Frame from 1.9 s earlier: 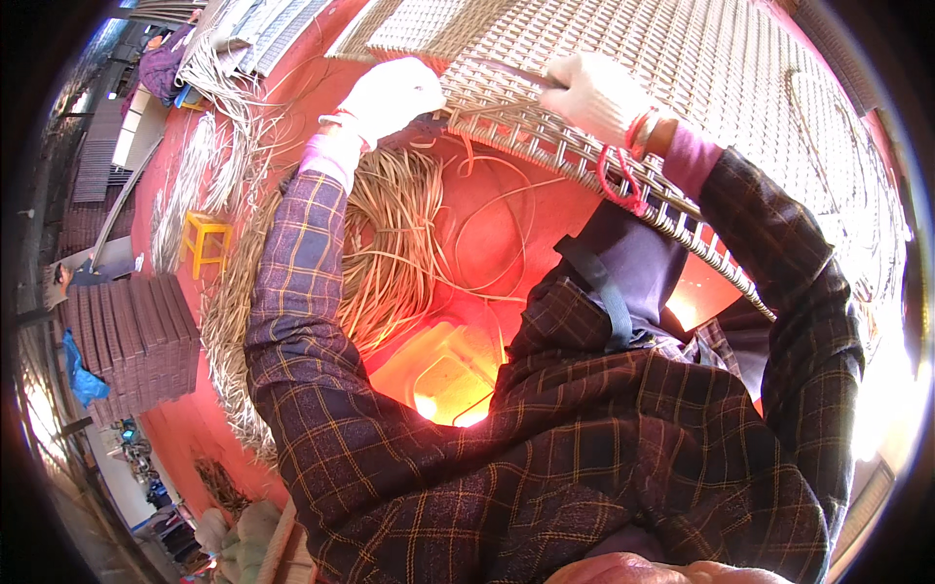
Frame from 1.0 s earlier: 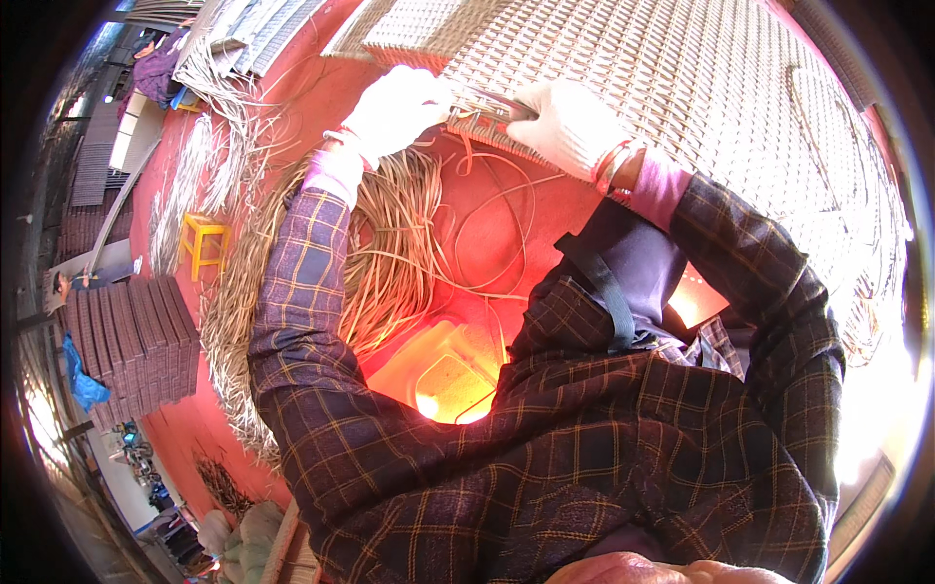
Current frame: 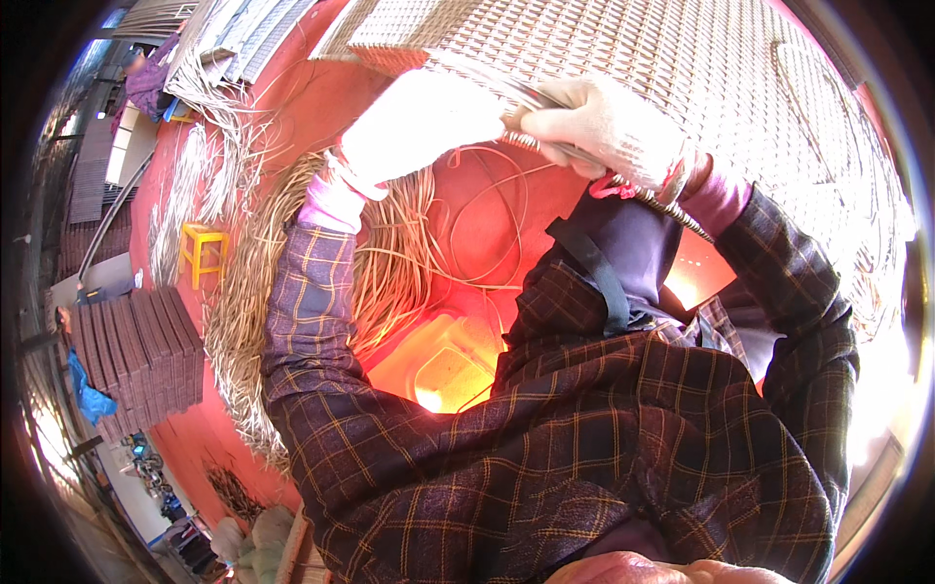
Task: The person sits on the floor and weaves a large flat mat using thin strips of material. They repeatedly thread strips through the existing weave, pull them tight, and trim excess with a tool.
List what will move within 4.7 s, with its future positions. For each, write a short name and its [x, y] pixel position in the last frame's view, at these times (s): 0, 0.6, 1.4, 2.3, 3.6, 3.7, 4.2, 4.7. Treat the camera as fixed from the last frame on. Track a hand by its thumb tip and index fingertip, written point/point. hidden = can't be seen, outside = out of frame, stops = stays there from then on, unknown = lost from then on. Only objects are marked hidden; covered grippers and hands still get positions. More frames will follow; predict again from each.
red-handled scissors: [544, 105] [675, 58] [693, 65] stops
thin beige weaving strip: [508, 117] [454, 106] [459, 110] [479, 108] [516, 112] [508, 117] [499, 121] [507, 117]
left hand: [470, 135]/[489, 122] [408, 112]/[426, 94] [424, 111]/[428, 101] [455, 105]/[459, 95] [447, 118]/[475, 103] [444, 118]/[471, 106] [463, 115]/[478, 107] [467, 118]/[485, 109]
right hand: [531, 124]/[533, 141] [679, 45]/[682, 25] [459, 154]/[473, 141] [492, 124]/[488, 127] [569, 161]/[557, 150] [540, 159]/[535, 146] [502, 169]/[521, 138] [526, 152]/[517, 146]

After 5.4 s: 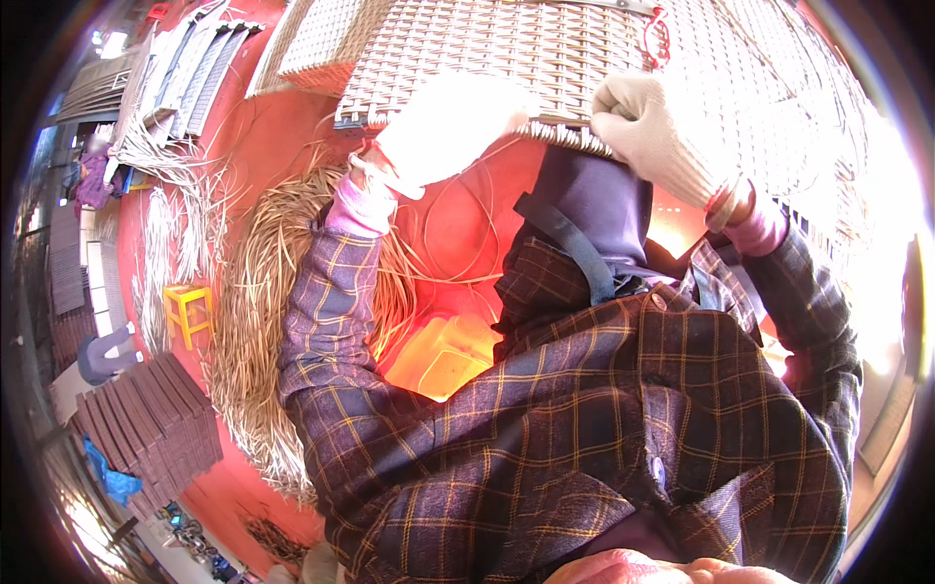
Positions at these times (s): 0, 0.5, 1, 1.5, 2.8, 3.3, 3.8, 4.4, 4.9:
thin beige weaving strip: [562, 118] [495, 112] [496, 106] [510, 111] [509, 115] [521, 101] [561, 117] [603, 124] [599, 128]
left hand: [503, 120]/[520, 105] [450, 111]/[467, 95] [459, 107]/[469, 95] [482, 117]/[495, 99] [477, 113]/[485, 101] [489, 103]/[498, 88] [512, 128]/[524, 116] [507, 117]/[525, 103] [507, 130]/[528, 116]
right hand: [595, 111]/[595, 122] [524, 167]/[517, 131] [513, 163]/[510, 140] [513, 167]/[511, 150] [530, 136]/[521, 142] [553, 105]/[561, 98] [581, 175]/[575, 156] [539, 173]/[546, 134] [544, 176]/[549, 136]

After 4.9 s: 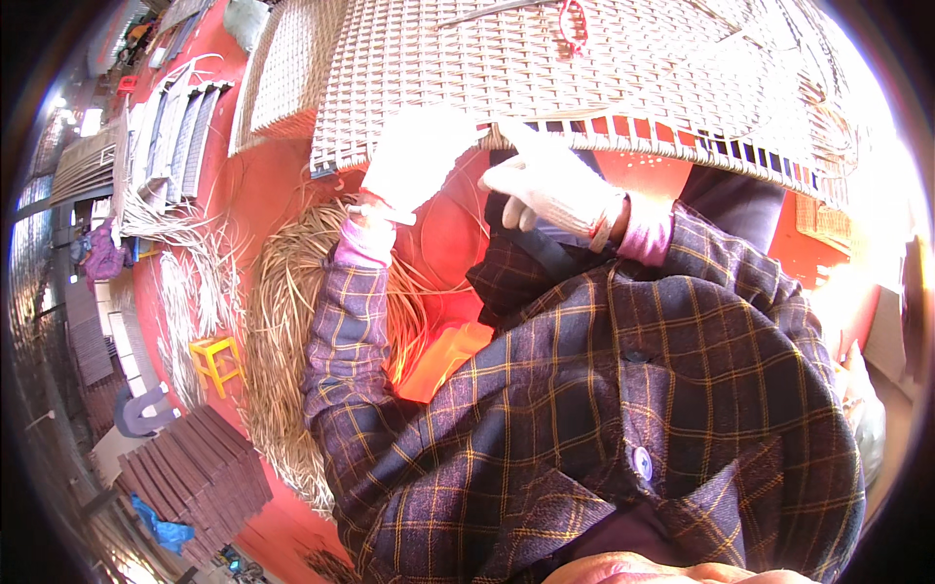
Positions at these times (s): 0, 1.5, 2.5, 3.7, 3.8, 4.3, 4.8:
thin beige weaving strip: [541, 118] [554, 120] [477, 135] [517, 130] [514, 122] [284, 178] [302, 169]
left hand: [455, 143]/[471, 124] [460, 181]/[455, 165] [428, 129]/[445, 123] [373, 153]/[389, 148] [362, 159]/[374, 153] [297, 189]/[304, 182] [298, 179]/[298, 168]
right hand: [493, 179]/[497, 138] [591, 103]/[591, 101] [525, 146]/[534, 138] [584, 123]/[562, 110] [574, 117]/[559, 104] [578, 123]/[596, 124] [587, 115]/[602, 124]

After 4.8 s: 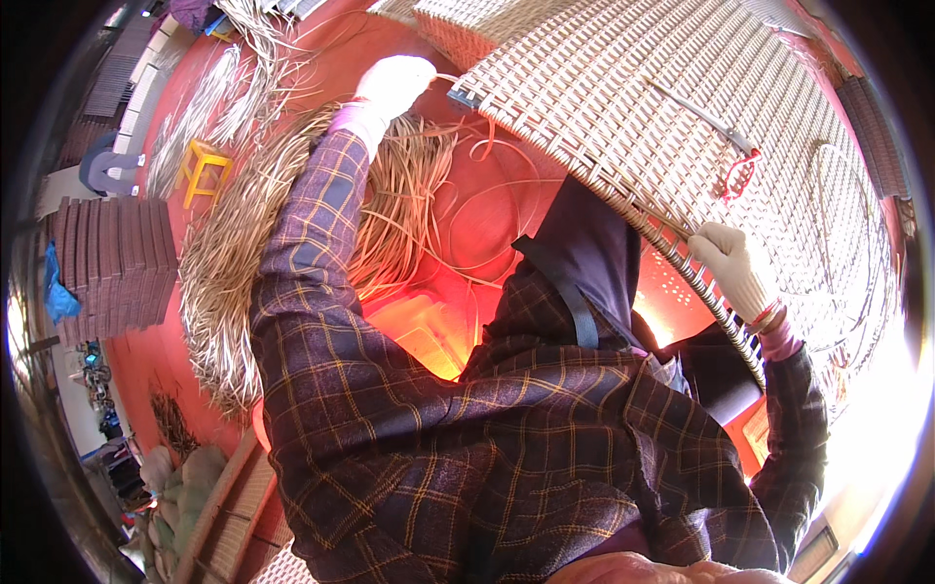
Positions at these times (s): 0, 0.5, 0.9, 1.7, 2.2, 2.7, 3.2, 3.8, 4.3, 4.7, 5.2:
thin beige weaving strip: [447, 77] [330, 92] [308, 75] [332, 60] [588, 175] [685, 230] [662, 215] [651, 213] [569, 159] [717, 253] [652, 215]
left hand: [423, 79]/[430, 70] [210, 145]/[204, 142] [199, 122]/[197, 101] [218, 52]/[206, 56] [482, 128]/[494, 109] [493, 112]/[503, 101] [425, 120]/[437, 119] [485, 112]/[500, 129] [519, 135]/[513, 110] [526, 135]/[520, 110] [446, 109]/[444, 93]
right hand: [695, 241]/[696, 254] [694, 233]/[695, 248] [698, 233]/[699, 249] [698, 242]/[700, 255] [646, 255]/[655, 260] [838, 355]/[845, 353] [699, 253]/[702, 236] [690, 227]/[694, 219] [631, 206]/[632, 220] [773, 275]/[775, 293] [692, 209]/[685, 194]

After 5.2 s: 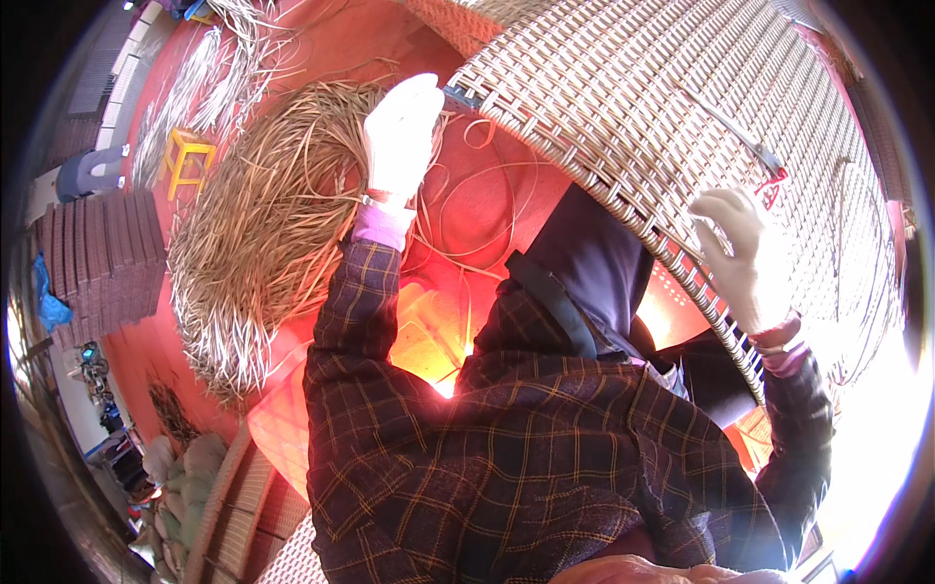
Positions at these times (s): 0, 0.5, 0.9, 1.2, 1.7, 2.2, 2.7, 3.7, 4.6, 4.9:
thin beige weaving strip: [665, 234] [477, 75] [522, 96] [670, 225] [676, 249] [665, 244] [699, 246] [802, 298] [812, 322] [815, 330]
left hand: [435, 99]/[433, 80] [456, 88]/[461, 70] [464, 85]/[468, 70] [457, 94]/[454, 79] [493, 129]/[512, 138] [504, 142]/[502, 110] [438, 107]/[469, 92] [409, 56]/[431, 80] [437, 57]/[447, 69] [432, 56]/[450, 74]
right hand: [708, 227]/[702, 211] [509, 98]/[511, 86] [579, 107]/[570, 90] [700, 216]/[696, 199] [700, 272]/[706, 262] [688, 276]/[688, 272] [735, 259]/[744, 269] [703, 270]/[693, 283] [714, 290]/[725, 285] [713, 276]/[715, 274]

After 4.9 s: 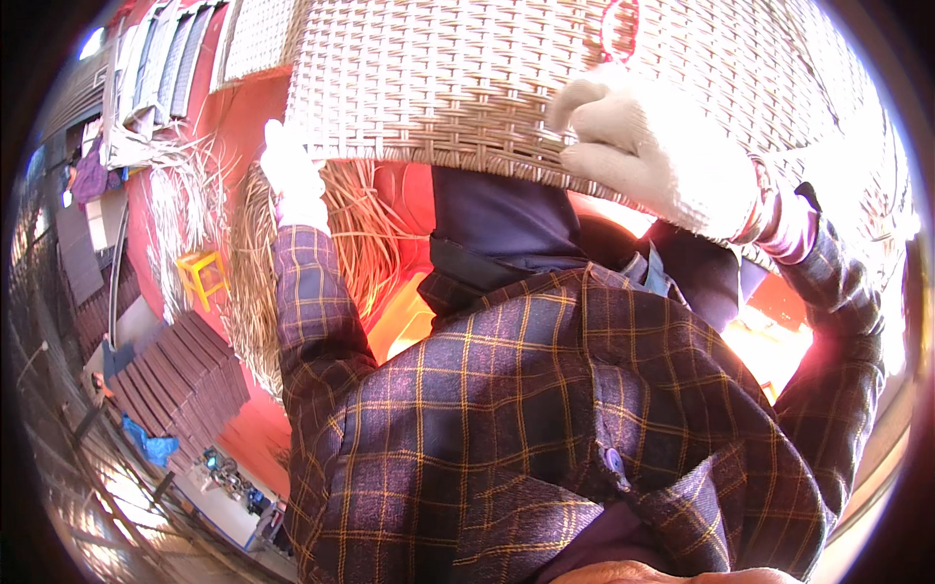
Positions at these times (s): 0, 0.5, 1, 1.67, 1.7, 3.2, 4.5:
thin beige weaving strip: [789, 152] [752, 154] [600, 151] [548, 148] [549, 148] [614, 187] [296, 164]
left hand: [269, 124]/[300, 118] [264, 142]/[283, 132] [270, 125]/[302, 119] [280, 110]/[315, 113] [282, 109]/[316, 113] [292, 110]/[317, 104] [307, 157]/[305, 139]
right hand: [575, 156]/[588, 147] [577, 190]/[531, 161] [589, 116]/[578, 77] [588, 165]/[588, 148] [590, 168]/[592, 151] [530, 100]/[555, 137] [573, 138]/[614, 170]

